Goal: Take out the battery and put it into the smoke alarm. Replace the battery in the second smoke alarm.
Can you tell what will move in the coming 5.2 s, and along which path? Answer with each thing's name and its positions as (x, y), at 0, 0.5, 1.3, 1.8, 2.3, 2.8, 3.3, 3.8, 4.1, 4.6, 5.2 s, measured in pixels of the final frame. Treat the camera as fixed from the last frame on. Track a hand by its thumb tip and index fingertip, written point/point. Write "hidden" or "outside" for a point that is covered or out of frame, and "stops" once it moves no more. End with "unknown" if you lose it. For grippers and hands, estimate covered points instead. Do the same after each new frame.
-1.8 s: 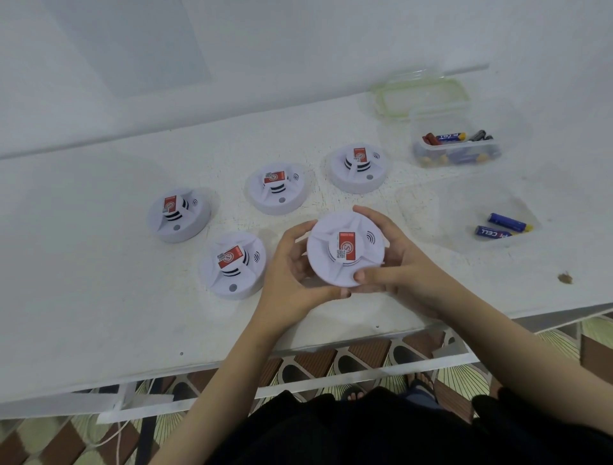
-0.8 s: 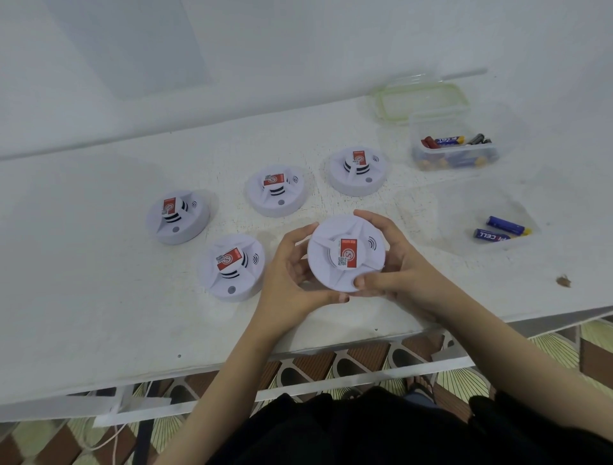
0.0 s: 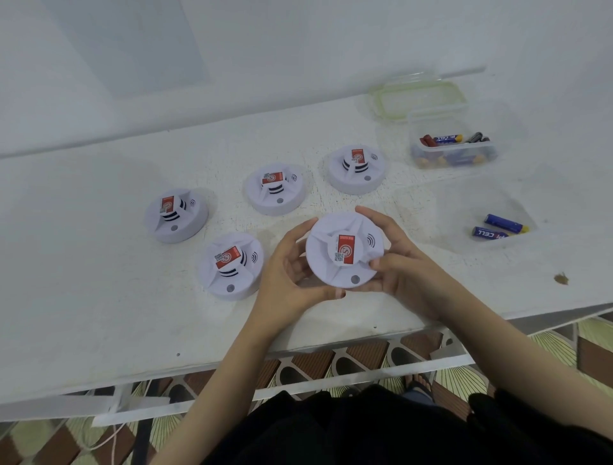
white round smoke alarm: (345, 250) (344, 250) (345, 248) (342, 249) (340, 251) (347, 251) (352, 247) (353, 249) (351, 251) (337, 272) (337, 272)
white round smoke alarm: (231, 265) (231, 265) (231, 265) (231, 265) (231, 265) (231, 265) (231, 265) (231, 265) (239, 262) (278, 226) (323, 230)
left hand: (342, 295)/(318, 227) (340, 294)/(315, 227) (338, 292)/(316, 226) (339, 293)/(316, 225) (338, 292)/(316, 227) (350, 288)/(320, 221) (348, 288)/(323, 228) (346, 281)/(318, 222) (271, 283)/(253, 218) (302, 242)/(264, 191) (340, 280)/(297, 199)
right hand: (367, 266)/(352, 213) (367, 265)/(354, 213) (367, 263)/(355, 212) (368, 265)/(355, 213) (367, 265)/(358, 216) (367, 260)/(360, 214) (371, 260)/(367, 220) (378, 251)/(371, 220) (377, 249)/(368, 221) (363, 248)/(354, 212) (336, 244)/(336, 190)

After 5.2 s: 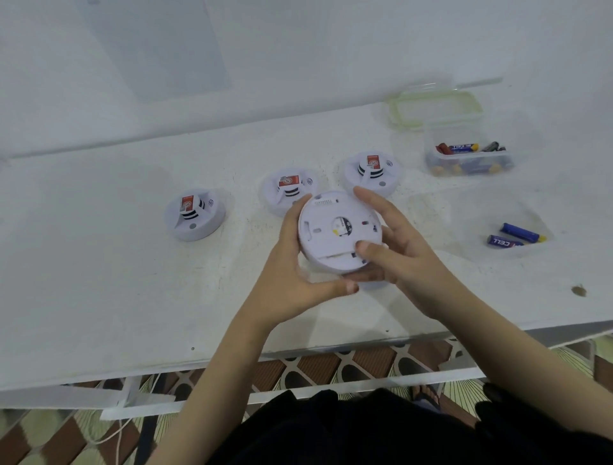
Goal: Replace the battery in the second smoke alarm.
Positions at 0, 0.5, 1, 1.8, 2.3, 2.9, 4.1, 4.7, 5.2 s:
white round smoke alarm: (340, 231) (324, 255) (304, 264) (264, 292) (244, 298) (248, 298) (207, 257) (338, 213) (420, 186)
white mounting plate: (340, 228) (326, 250) (308, 262) (273, 286) (256, 289) (257, 290) (285, 285) stops
red AA battery: hidden hidden hidden hidden hidden hidden (228, 241) (356, 207) (452, 168)
red AA battery: hidden hidden hidden hidden hidden hidden (221, 245) (342, 213) (414, 192)
left hand: (354, 282)/(314, 201) (342, 297)/(301, 214) (323, 305)/(285, 226) (287, 331)/(255, 242) (272, 329)/(238, 263) (272, 332)/(245, 264) (240, 282)/(184, 231) (371, 249)/(330, 165) (439, 219)/(402, 160)
right hand: (352, 246)/(353, 193) (330, 289)/(303, 226) (319, 298)/(282, 244) (289, 303)/(260, 257) (267, 313)/(238, 268) (277, 304)/(244, 271) (269, 254)/(252, 238) (356, 202)/(347, 186) (438, 176)/(451, 158)

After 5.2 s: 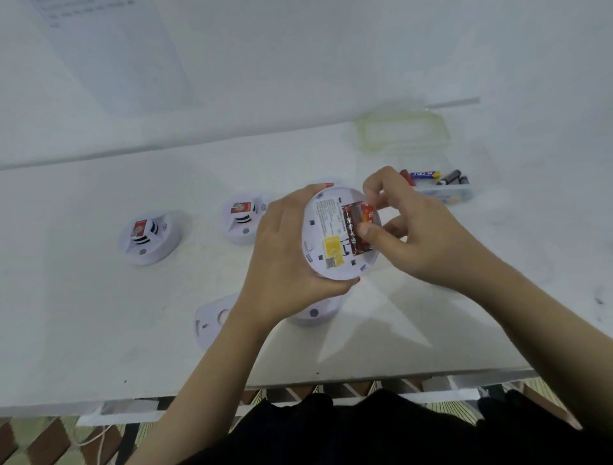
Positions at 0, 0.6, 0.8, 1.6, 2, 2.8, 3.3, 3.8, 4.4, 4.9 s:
white round smoke alarm: (341, 233) (384, 210) (406, 218) (448, 229) (431, 225) (411, 178) (393, 153) (388, 156) (406, 155) (405, 153)
red AA battery: (367, 219) (453, 264) (428, 266) stops
red AA battery: (351, 230) (382, 211) (402, 221) (433, 235) (431, 234) (441, 276) stops
red AA battery: (408, 177) (408, 177) (408, 177) (408, 177) (408, 177) (408, 177) (407, 180) (421, 151) (421, 140) (418, 145)
left hand: (364, 265)/(334, 200) (407, 254)/(370, 170) (427, 261)/(394, 178) (472, 271)/(442, 185) (456, 264)/(423, 187) (430, 210)/(408, 143) (418, 183)/(380, 125) (416, 183)/(366, 133) (433, 178)/(386, 127) (434, 168)/(382, 130)
right hand: (359, 224)/(368, 208) (447, 258)/(443, 250) (457, 237)/(440, 198) (472, 247)/(441, 217) (473, 241)/(437, 216) (464, 180)/(447, 178) (410, 167)/(398, 161) (426, 153)/(418, 144) (429, 131)/(415, 117) (443, 135)/(409, 129)

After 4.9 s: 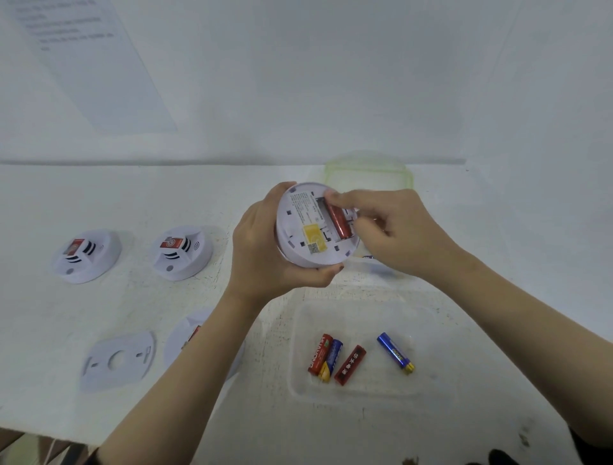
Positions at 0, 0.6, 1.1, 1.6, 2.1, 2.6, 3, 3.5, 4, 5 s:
white round smoke alarm: (318, 224) (277, 208) (286, 213) (296, 225) (294, 272) (224, 314) (89, 334) outside outside (1, 357)
white mounting plate: (118, 361) (118, 361) (118, 361) (118, 361) (118, 361) (118, 361) (116, 362) (114, 363) (74, 336) (33, 347)
red AA battery: (338, 217) (295, 199) (305, 205) (317, 208) (321, 255) (255, 289) (126, 309) (12, 356) (22, 357) hidden
red AA battery: hidden (345, 244) (337, 204) (316, 231) (307, 273) (226, 312) (75, 331) outside outside hidden
left hand: (341, 248)/(302, 195) (300, 233)/(258, 181) (309, 240)/(275, 187) (319, 259)/(287, 197) (321, 316)/(271, 227) (256, 353)/(189, 254) (127, 375)/(57, 284) outside outside (7, 397)/(11, 317)
right hand: (360, 212)/(327, 199) (349, 246)/(349, 230) (343, 203)/(342, 188) (324, 243)/(314, 225) (319, 292)/(300, 208) (247, 333)/(225, 251) (116, 345)/(91, 275) (69, 388)/(74, 337) (7, 370)/(51, 310) outside

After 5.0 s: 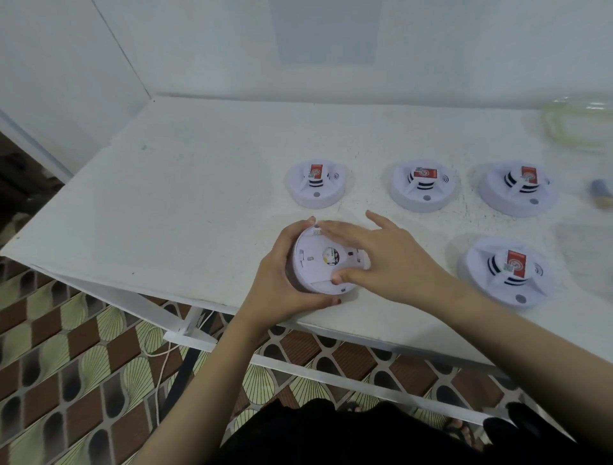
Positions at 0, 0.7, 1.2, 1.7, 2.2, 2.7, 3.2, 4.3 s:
white round smoke alarm: (328, 259) (329, 258) (329, 257) (330, 257) (341, 250) (344, 252) stops
left hand: (342, 295)/(315, 225) (343, 294)/(321, 223) (341, 293)/(317, 226) (346, 292)/(316, 223) (351, 294)/(321, 228) (344, 287)/(314, 224) (348, 290)/(327, 221) (345, 292)/(325, 223)
right hand: (327, 269)/(313, 213) (332, 274)/(321, 239) (331, 275)/(324, 234) (312, 279)/(317, 224) (354, 244)/(338, 218) (355, 280)/(351, 222) (359, 282)/(357, 222) (360, 284)/(358, 222)

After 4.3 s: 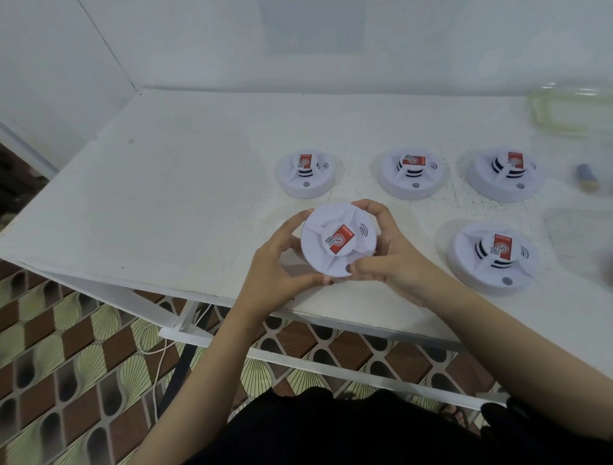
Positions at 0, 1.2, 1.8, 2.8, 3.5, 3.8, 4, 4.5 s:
left hand: (335, 279)/(315, 212) (327, 273)/(311, 214) (326, 275)/(311, 214) (323, 276)/(312, 216) (325, 275)/(312, 217) (320, 276)/(312, 218) (322, 275)/(313, 217) (329, 276)/(318, 217)
right hand: (350, 271)/(347, 210) (358, 262)/(353, 215) stops

